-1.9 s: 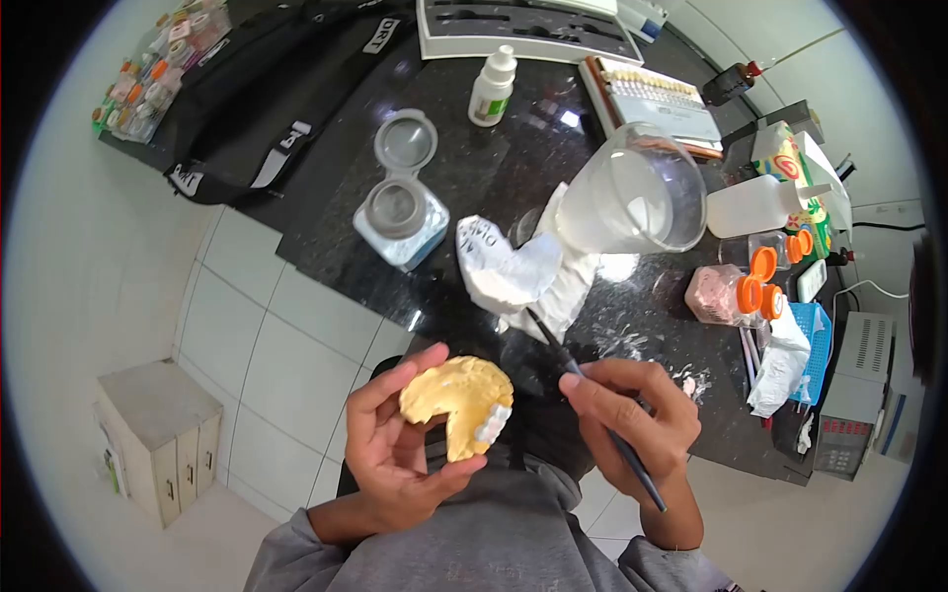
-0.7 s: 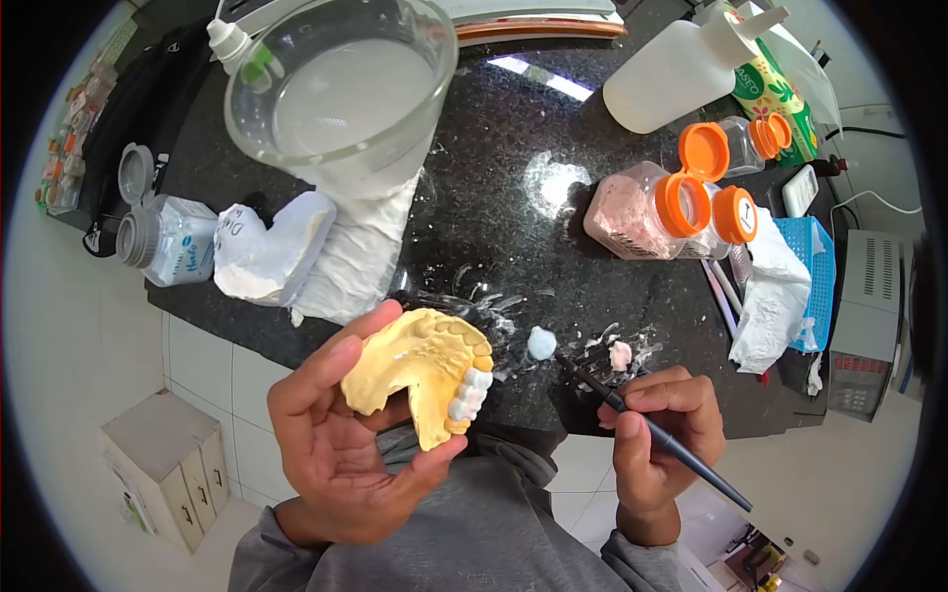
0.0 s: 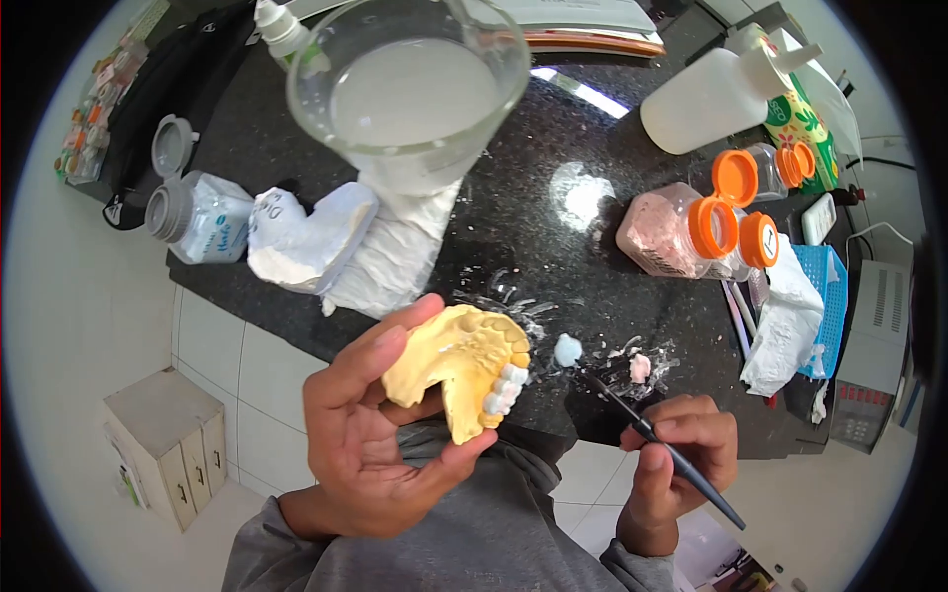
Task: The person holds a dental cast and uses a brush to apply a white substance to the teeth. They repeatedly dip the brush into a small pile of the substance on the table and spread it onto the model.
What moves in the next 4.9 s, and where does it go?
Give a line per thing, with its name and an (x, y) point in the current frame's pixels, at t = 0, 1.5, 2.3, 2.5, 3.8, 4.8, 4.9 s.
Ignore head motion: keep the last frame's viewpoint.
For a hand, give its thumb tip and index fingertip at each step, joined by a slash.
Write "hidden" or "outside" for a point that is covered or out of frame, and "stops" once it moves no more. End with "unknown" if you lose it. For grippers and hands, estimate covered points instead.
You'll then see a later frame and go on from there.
black-handled brush: (664, 448) (598, 488) stops
right hand: (638, 441)/(661, 427) (585, 488)/(599, 482) unknown

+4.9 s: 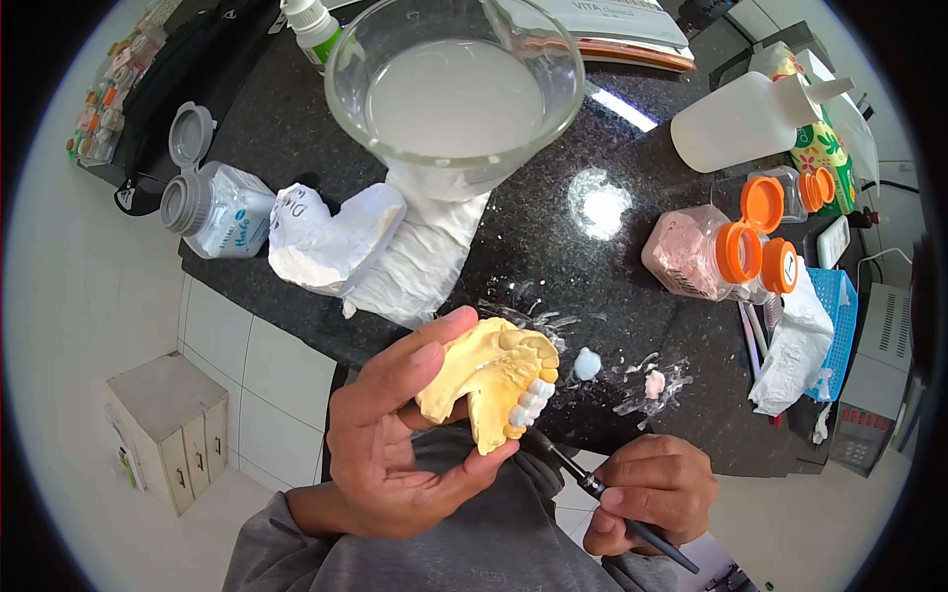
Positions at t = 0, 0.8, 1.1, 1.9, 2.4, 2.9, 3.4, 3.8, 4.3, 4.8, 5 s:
black-handled brush: (615, 500) (649, 508) (601, 558) (672, 463) (654, 478) (605, 497) (605, 497) (604, 497) (605, 497) (610, 498) (712, 457)
left hand: (507, 446)/(427, 338) (501, 451)/(408, 328) (504, 450)/(418, 325) (503, 445)/(414, 310) (504, 449)/(419, 309) stops
right hand: (578, 504)/(604, 492) (603, 525)/(634, 512) (572, 548)/(572, 541) (647, 441)/(664, 435) (629, 478)/(646, 471) (585, 505)/(610, 499) (582, 506)/(609, 496) (576, 510)/(602, 498) (576, 508)/(605, 492) (591, 504)/(611, 494) (683, 511)/(706, 474)

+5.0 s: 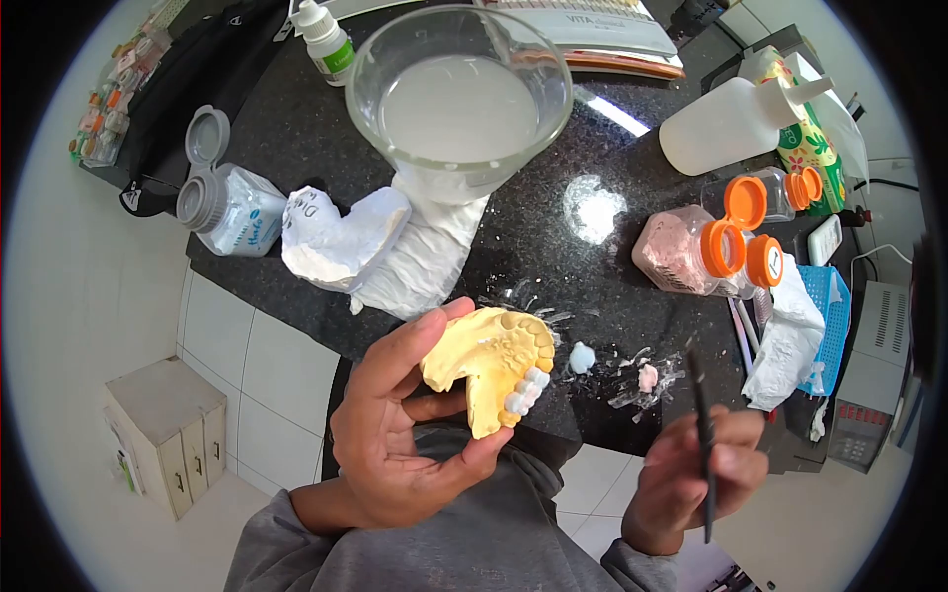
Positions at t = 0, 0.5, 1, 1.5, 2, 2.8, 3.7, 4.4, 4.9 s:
yellow dental cast: (492, 364) (410, 371) (325, 376) (365, 382) (498, 361) (503, 362) hidden (506, 367) (505, 367)
black-handled brush: (705, 441) (763, 26) (554, 400) (677, 448) (671, 448) (667, 466) (615, 486) stops
left hand: (509, 436)/(432, 311) (438, 436)/(330, 332) (375, 444)/(247, 345) (406, 450)/(278, 343) (511, 434)/(435, 297) (513, 437)/(438, 301) unknown
right hand: (680, 494)/(701, 459) (650, 21)/(660, 32) (523, 385)/(508, 353) (659, 446)/(666, 423) (651, 437)/(665, 425) (637, 481)/(663, 463) (595, 495)/(616, 485) stops

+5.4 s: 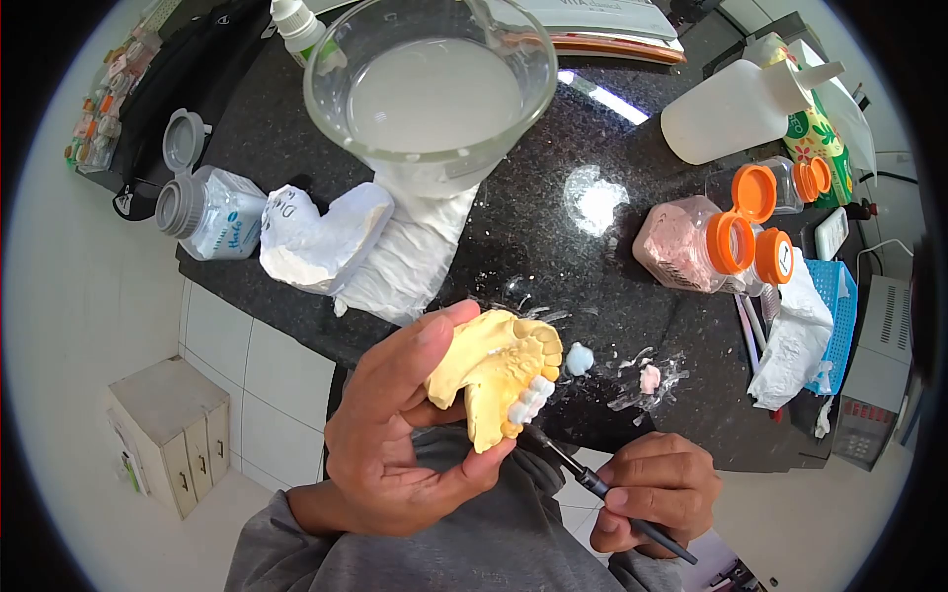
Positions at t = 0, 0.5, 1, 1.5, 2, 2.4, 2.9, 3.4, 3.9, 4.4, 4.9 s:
black-handled brush: (613, 497) (615, 497) (618, 495) (620, 498) (548, 541) (692, 484) (669, 452) (666, 456) (625, 490) stops
right hand: (586, 508)/(607, 494) (589, 508)/(611, 494) (594, 505)/(616, 491) (593, 510)/(616, 497) (571, 542)/(547, 556) (673, 487)/(695, 465) (643, 437)/(664, 430) (651, 484)/(677, 457) (600, 501)/(627, 491) (604, 496)/(628, 487) (596, 497)/(618, 486)

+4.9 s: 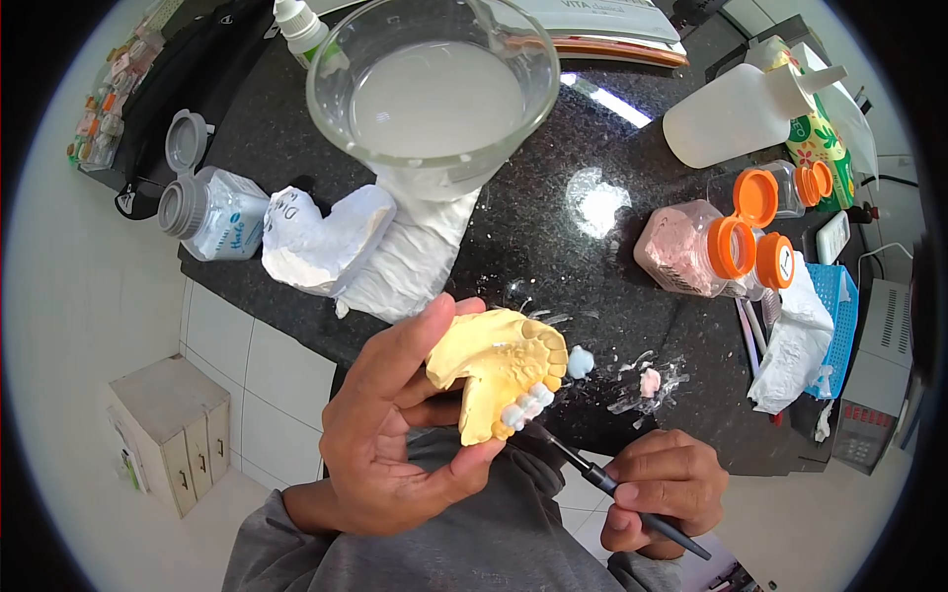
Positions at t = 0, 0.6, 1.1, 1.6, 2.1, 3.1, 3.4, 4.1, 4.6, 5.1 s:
black-handled brush: (624, 491) (623, 494) (681, 456) (672, 451) (643, 486) (617, 492) stops
right hand: (595, 500)/(617, 489) (597, 505)/(617, 492) (663, 462)/(676, 441) (643, 439)/(659, 422) (622, 497)/(644, 485) (593, 497)/(611, 487) stops

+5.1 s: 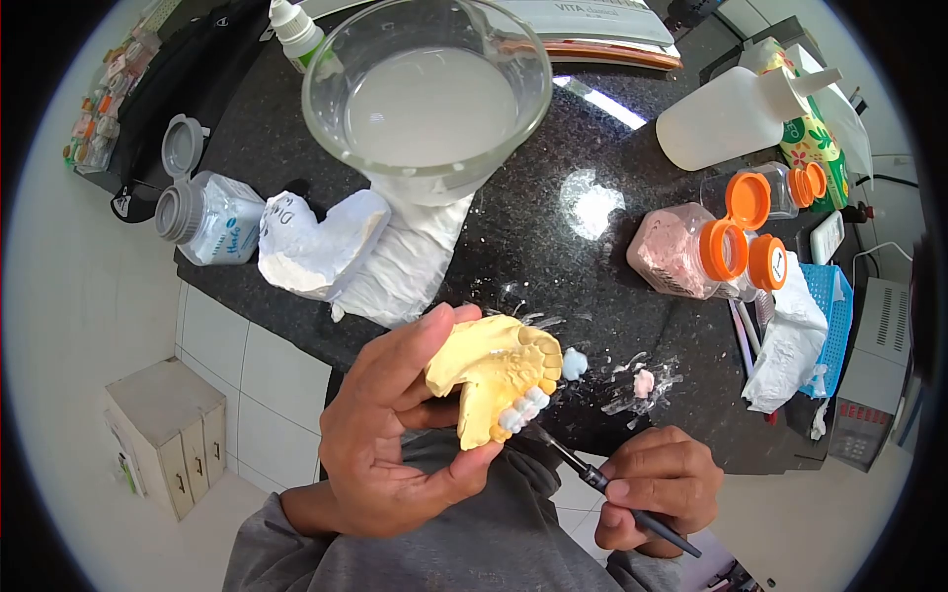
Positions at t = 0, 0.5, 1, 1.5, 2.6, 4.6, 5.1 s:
yellow dental cast: (493, 373) (492, 372) (492, 372) (492, 373) (487, 375) hidden (471, 376)
black-handled brush: (616, 493) (616, 495) (616, 495) (629, 495) (663, 455) (592, 493) (592, 493)
right hand: (592, 496)/(609, 488) (591, 497)/(608, 490) (589, 500)/(608, 490) (599, 506)/(620, 493) (636, 443)/(656, 429) (568, 484)/(595, 484) (570, 486)/(594, 486)

